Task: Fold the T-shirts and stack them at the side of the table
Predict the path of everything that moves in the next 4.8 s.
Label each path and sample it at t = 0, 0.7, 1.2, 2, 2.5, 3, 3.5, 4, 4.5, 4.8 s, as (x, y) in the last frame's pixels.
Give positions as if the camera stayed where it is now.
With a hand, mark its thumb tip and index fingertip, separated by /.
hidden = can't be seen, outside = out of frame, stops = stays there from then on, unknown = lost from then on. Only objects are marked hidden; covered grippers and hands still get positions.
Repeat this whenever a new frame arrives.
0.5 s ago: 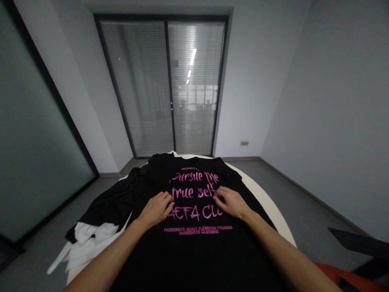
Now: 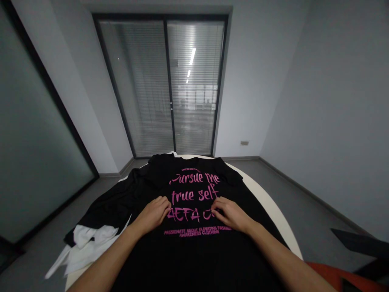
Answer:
left hand: (170, 208)/(170, 211) (170, 217)/(173, 206) (163, 228)/(162, 228) (194, 203)/(191, 192) (198, 200)/(194, 187) stops
right hand: (214, 212)/(211, 213) (211, 224)/(204, 215) (204, 245)/(201, 246) (211, 186)/(211, 181) (217, 176)/(217, 170) (239, 159)/(240, 154) (226, 160)/(228, 150) (222, 175)/(223, 170) (221, 176)/(222, 172) (233, 173)/(236, 174)

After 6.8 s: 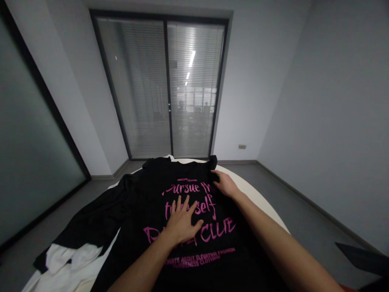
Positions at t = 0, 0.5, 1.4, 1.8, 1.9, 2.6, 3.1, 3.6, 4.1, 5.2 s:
black T-shirt with pink lettering: (190, 232) (188, 234) (185, 237) (184, 239) (184, 239) (184, 237) (181, 240) (181, 240) (180, 237) (177, 235)
right hand: (217, 184)/(211, 172) (210, 196)/(214, 198) (215, 206)/(209, 200) (215, 206)/(209, 200) (215, 206)/(209, 200) (211, 200)/(207, 200) (211, 201)/(208, 200) (209, 202)/(204, 200) (205, 191)/(201, 188) (196, 184)/(200, 181)

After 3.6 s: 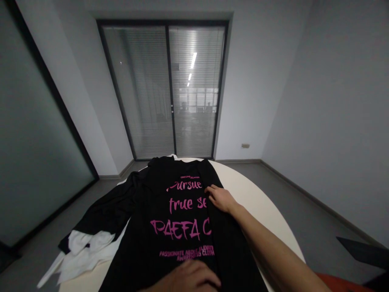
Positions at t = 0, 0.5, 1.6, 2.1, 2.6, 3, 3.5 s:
right hand: (211, 195)/(206, 194) (206, 185)/(203, 183) (199, 179)/(202, 177) (207, 173)/(207, 174) (214, 177)/(210, 171) (215, 178)/(210, 174) (215, 178)/(210, 175)

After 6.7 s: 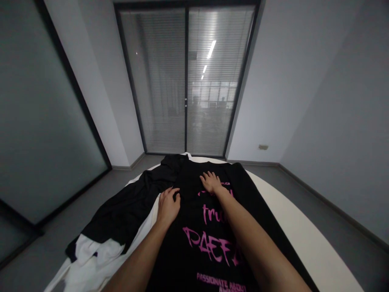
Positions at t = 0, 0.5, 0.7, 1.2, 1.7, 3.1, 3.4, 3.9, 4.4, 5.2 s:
black T-shirt with pink lettering: (216, 238) (216, 239) (216, 239) (218, 241) (223, 244) (249, 259) stops
left hand: (177, 194)/(179, 189) (182, 194)/(186, 190) (187, 197)/(192, 194) (185, 210)/(193, 202) (192, 230)/(197, 213) outside outside outside/(272, 283) outside/(272, 286) outside
right hand: (201, 176)/(203, 174) (192, 171)/(193, 172) (181, 173)/(191, 170) (195, 176)/(199, 166) (203, 177)/(207, 165) (223, 195)/(220, 185) (224, 196)/(221, 188) (229, 193)/(225, 187) (238, 195)/(242, 192) (235, 199)/(233, 194)

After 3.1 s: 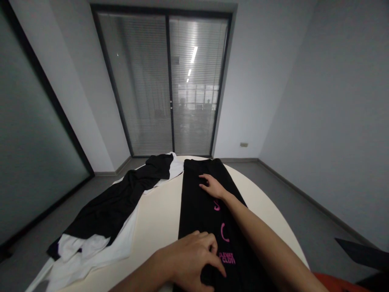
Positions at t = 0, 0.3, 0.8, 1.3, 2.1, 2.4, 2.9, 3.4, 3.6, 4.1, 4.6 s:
black T-shirt with pink lettering: (216, 229) (217, 229) (218, 231) (217, 230) (217, 230) (219, 233) (220, 231) (218, 229) (218, 228) (217, 226) (216, 219)
left hand: outside/(225, 277) outside outside/(229, 239) (223, 291)/(230, 242) (224, 289)/(242, 270) outside outside outside outside outside/(248, 291) (201, 239)/(211, 215)
right hand: (201, 185)/(199, 176) (202, 186)/(200, 179) (205, 182)/(202, 178) (213, 184)/(217, 181) (211, 187)/(210, 183) (219, 192)/(209, 188) (216, 190)/(212, 191) (211, 185)/(209, 187) (204, 184)/(207, 186) (204, 184)/(203, 178) (196, 177)/(196, 176)

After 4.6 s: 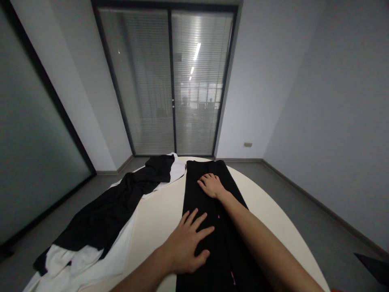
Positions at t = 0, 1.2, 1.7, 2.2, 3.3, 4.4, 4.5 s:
black T-shirt with pink lettering: (221, 232) (221, 233) (223, 242) (222, 240) (221, 234) (217, 227) (218, 229)
left hand: (204, 257)/(215, 228) (207, 260)/(219, 228) outside unknown
right hand: (198, 181)/(199, 180) (210, 175)/(211, 177) (220, 198)/(218, 188) (232, 201)/(228, 196) (231, 186)/(229, 179) (232, 180)/(231, 176) (232, 182)/(230, 178)

